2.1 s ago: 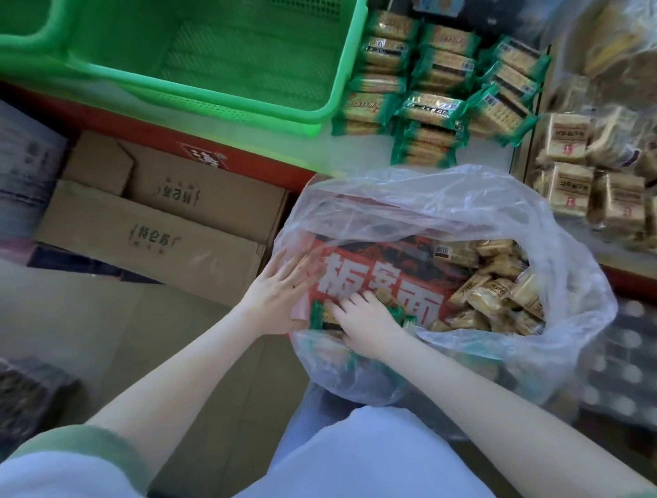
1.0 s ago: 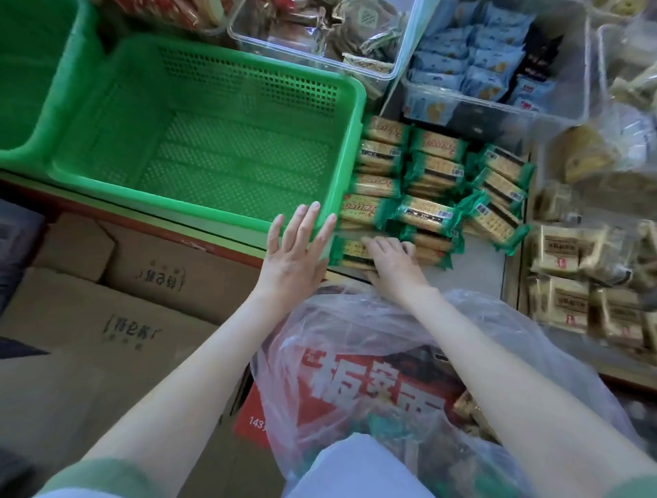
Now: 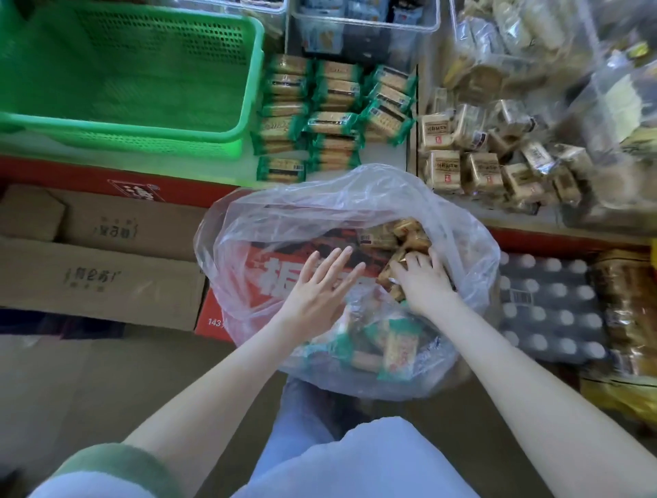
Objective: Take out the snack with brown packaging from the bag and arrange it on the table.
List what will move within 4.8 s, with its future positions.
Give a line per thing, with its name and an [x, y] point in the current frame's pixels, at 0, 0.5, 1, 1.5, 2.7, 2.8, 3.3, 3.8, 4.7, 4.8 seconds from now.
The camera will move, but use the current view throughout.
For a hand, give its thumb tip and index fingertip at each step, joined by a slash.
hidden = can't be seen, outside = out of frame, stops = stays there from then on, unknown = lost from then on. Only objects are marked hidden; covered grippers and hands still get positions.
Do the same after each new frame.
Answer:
brown square snack pack: hidden [409, 258] [482, 155] [489, 160] [506, 139] [507, 146] [493, 147] stops
left hand: [336, 307]/[355, 262] [330, 287]/[339, 256] [380, 208]/[391, 184] [371, 225]/[369, 204] [352, 220]/[363, 180] [351, 215]/[362, 187] [330, 228]/[346, 199] [315, 239]/[324, 203] [364, 393]/[382, 356] [351, 377]/[377, 345]
right hand: [402, 287]/[395, 257] [410, 273]/[396, 251] [475, 141]/[494, 141] [473, 160]/[502, 148] [505, 126]/[525, 123] [502, 135]/[523, 127] [412, 206]/[408, 163] [412, 239]/[406, 193] [415, 392]/[477, 346] [416, 373]/[471, 340]

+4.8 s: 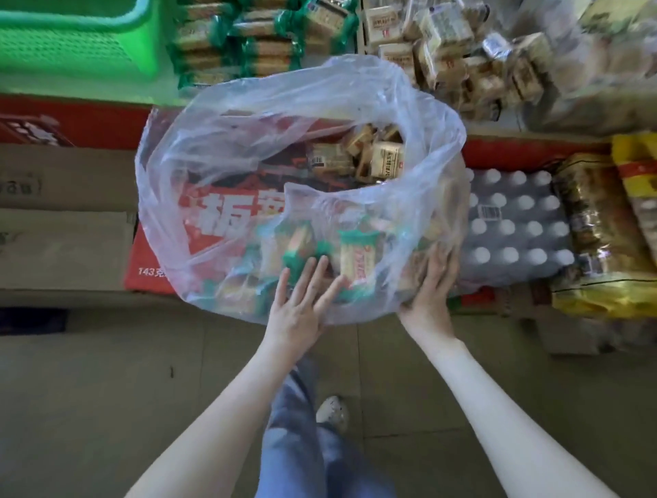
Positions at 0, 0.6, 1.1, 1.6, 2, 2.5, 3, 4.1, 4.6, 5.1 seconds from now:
translucent plastic bag: [306, 195] [297, 186] [285, 177] [281, 188] [298, 159] [326, 172] [319, 166] stops
brown square snack pack: hidden hidden hidden hidden [395, 127] [390, 125] outside [496, 34] stops
left hand: [316, 315]/[338, 267] [288, 270]/[273, 214] [316, 236]/[290, 140] [325, 208]/[362, 173] [387, 165]/[398, 116] [391, 154]/[379, 104] [448, 76]/[442, 36] [359, 207]/[350, 157] [390, 108]/[388, 62] [429, 72]/[428, 40]
right hand: [384, 296]/[438, 241] [332, 268]/[371, 213] [326, 147]/[332, 86] [438, 198]/[440, 185] [400, 150]/[421, 79] [388, 173]/[369, 124] [518, 36]/outside [392, 180]/[378, 144] [476, 45]/outside [511, 14]/[508, 18]

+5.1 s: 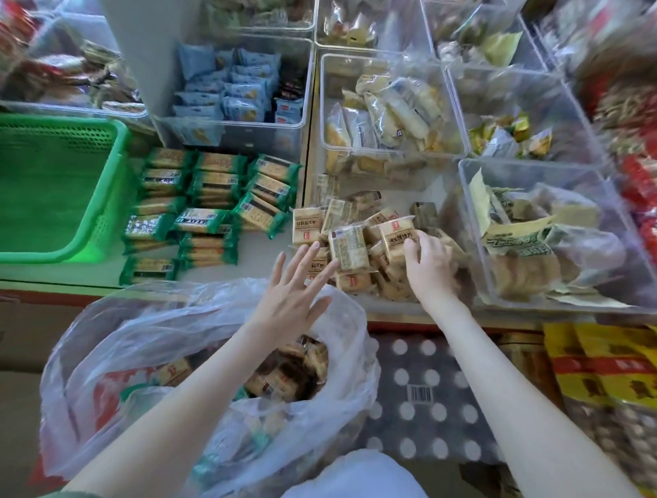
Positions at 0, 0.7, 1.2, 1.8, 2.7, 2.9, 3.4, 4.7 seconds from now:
brown square snack pack: [398, 236] [388, 223] stops
brown square snack pack: hidden [252, 385] [220, 361] [439, 244] hidden hidden hidden [405, 244]
brown square snack pack: [174, 372] [174, 372] [174, 372] [174, 372] hidden hidden [133, 347] [424, 239]
left hand: [329, 295]/[333, 260] [187, 368]/[197, 321] [189, 358]/[196, 317] [332, 295]/[340, 264] [103, 376]/[136, 334] [95, 348]/[130, 316] [130, 330]/[149, 303] [274, 283]/[280, 260]
right hand: [410, 239]/[416, 231] [277, 390]/[255, 353] [255, 370]/[237, 331] [437, 233]/[458, 233] [184, 388]/[161, 372] [169, 390]/[155, 361] [150, 372]/[145, 323] [288, 294]/[281, 260]

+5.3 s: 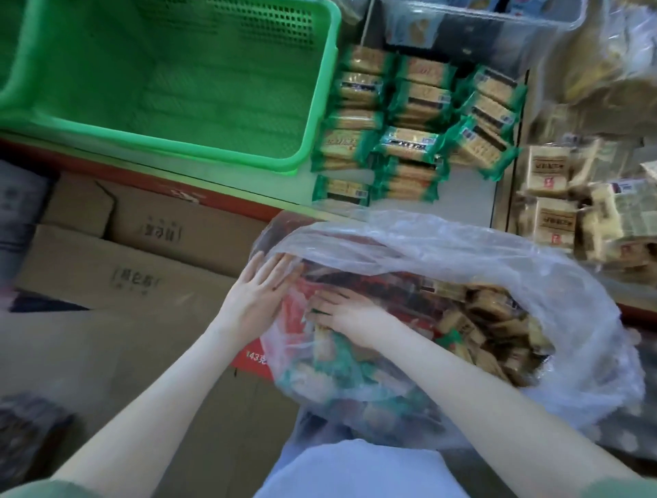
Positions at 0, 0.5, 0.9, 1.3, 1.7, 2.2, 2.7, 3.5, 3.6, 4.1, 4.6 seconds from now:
translucent plastic bag: [441, 329] [441, 329] [441, 329] [441, 329] [441, 329] [438, 338] [425, 340] [434, 327] [429, 323] [412, 339] [412, 339]
green-ended cracker pack: [324, 339] [367, 233] [353, 165] [337, 178] stops
green-ended cracker pack: hidden hidden hidden hidden hidden [366, 318] [361, 178] [365, 183] stops
green-ended cracker pack: hidden hidden hidden hidden hidden hidden [329, 344] [322, 349] [323, 352] [356, 291] [461, 191]
left hand: [270, 295]/[294, 262] [305, 233]/[316, 207] [307, 217]/[323, 179] [308, 270]/[316, 241] [317, 332]/[320, 271] [295, 359]/[289, 353] [255, 291]/[269, 301] [263, 405]/[289, 377] [262, 407]/[288, 378] [298, 323]/[306, 299] [351, 214]/[358, 188]
right hand: [342, 321]/[311, 311] [378, 247]/[389, 206] [358, 179]/[367, 142] [351, 245]/[347, 223] [378, 332]/[353, 318] [363, 335]/[370, 294] [364, 199]/[372, 161] [343, 366]/[327, 329] [341, 367]/[323, 329] [351, 309]/[371, 265] [477, 216]/[472, 172]

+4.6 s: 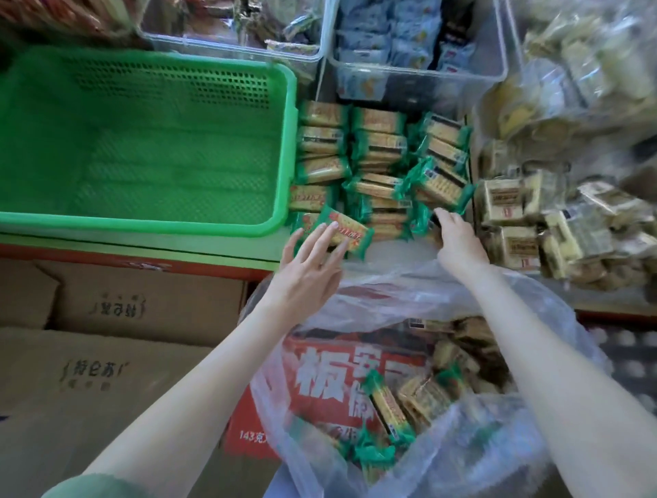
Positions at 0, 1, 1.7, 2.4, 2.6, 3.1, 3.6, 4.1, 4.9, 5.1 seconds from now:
translucent plastic bag: [421, 385] [421, 385] [421, 385] [421, 385] [421, 385] [421, 385] [421, 385] [421, 385] [421, 385] [405, 376]
green-ended cracker pack: [433, 226] [439, 240] stops
green-ended cracker pack: [388, 409] [376, 388] [419, 203] [436, 218] stops
brown square snack pack: [426, 398] [426, 398] [426, 398] [426, 398] [415, 400] [508, 374] outside outside hidden hidden
left hand: [335, 266]/[338, 238] [315, 401]/[336, 361] [360, 251]/[357, 218] [382, 327]/[384, 287] [357, 396]/[368, 352] [390, 386]/[409, 353] [561, 305]/[580, 271] [638, 254]/[600, 210] [454, 408]/[423, 368] [455, 484]/[435, 414]
right hand: [452, 248]/[439, 207] [384, 401]/[365, 360] [434, 209]/[425, 177] [409, 374]/[414, 335] [404, 414]/[419, 362] [489, 375]/[532, 351] outside [654, 186]/outside [489, 435]/[489, 391] outside/[465, 429]

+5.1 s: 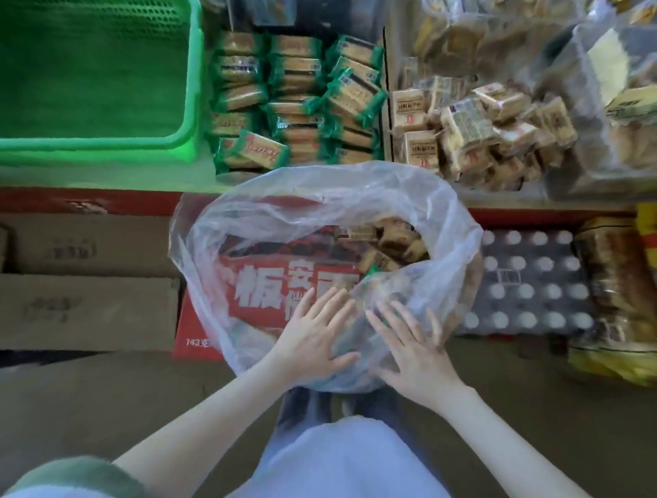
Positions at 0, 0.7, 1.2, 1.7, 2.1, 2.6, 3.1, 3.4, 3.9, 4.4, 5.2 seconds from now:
translucent plastic bag: [326, 277] [327, 261] stops
brown square snack pack: [331, 303] [331, 303] [331, 303] [320, 245] [425, 165] [570, 90] [545, 96] [545, 96] [545, 96] hidden hidden
green-ended cracker pack: hidden [368, 265] [368, 265] [368, 265] [368, 265] [368, 265] [368, 265] [360, 250] [314, 224] [287, 100] [280, 123]
left hand: [359, 350]/[349, 303] [310, 339]/[330, 308] [319, 337]/[335, 313] [286, 255]/[289, 231] [343, 214]/[354, 173] [447, 157]/[441, 131] [419, 163]/[411, 140] [313, 224]/[319, 188] [269, 234]/[278, 190] [232, 199]/[222, 153] [222, 274]/[230, 242]
right hand: [373, 366]/[373, 311] [387, 345]/[369, 308] [334, 322]/[333, 289] [322, 260]/[334, 218] [414, 193]/[434, 158] [548, 109]/[576, 90] [527, 111]/[540, 77] [366, 234]/[356, 208] [325, 228]/[304, 197] [287, 128]/[261, 108] [281, 333]/[262, 323]

